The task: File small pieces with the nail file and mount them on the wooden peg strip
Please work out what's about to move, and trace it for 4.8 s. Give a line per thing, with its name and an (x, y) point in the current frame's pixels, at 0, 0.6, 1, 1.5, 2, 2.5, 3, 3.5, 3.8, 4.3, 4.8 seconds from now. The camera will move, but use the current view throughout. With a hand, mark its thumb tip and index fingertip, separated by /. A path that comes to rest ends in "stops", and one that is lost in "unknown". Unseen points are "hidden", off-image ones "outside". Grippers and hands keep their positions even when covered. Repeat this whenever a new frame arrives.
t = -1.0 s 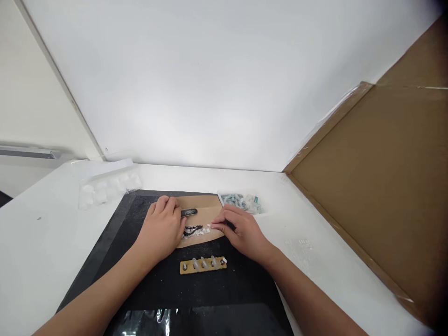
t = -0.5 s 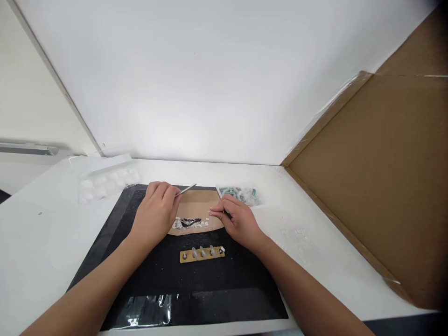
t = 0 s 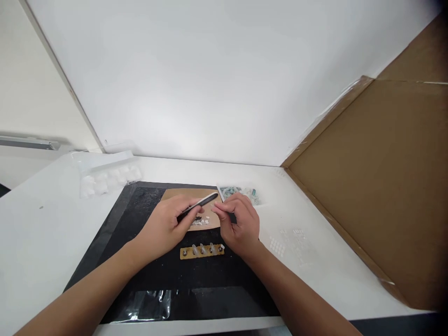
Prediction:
small white piece: (213, 206) (208, 203) (211, 202) (210, 200) (211, 198) (212, 200) (219, 198) (215, 203) (209, 205) (206, 211) (203, 211)
left hand: (199, 208)/(206, 207) (201, 212)/(207, 224) (201, 210)/(205, 225) (202, 211)/(197, 233) (202, 211)/(195, 233) (201, 208)/(204, 220) (203, 211)/(199, 203) (200, 206)/(203, 217) (208, 216)/(200, 237) (206, 216)/(200, 236) (204, 215)/(198, 235)
right hand: (217, 206)/(217, 210) (210, 204)/(216, 214) (213, 202)/(219, 214) (212, 201)/(218, 214) (214, 199)/(219, 211) (213, 200)/(220, 210) (221, 198)/(224, 204) (218, 203)/(221, 209) (213, 203)/(215, 211) (211, 207)/(215, 218) (208, 206)/(213, 216)

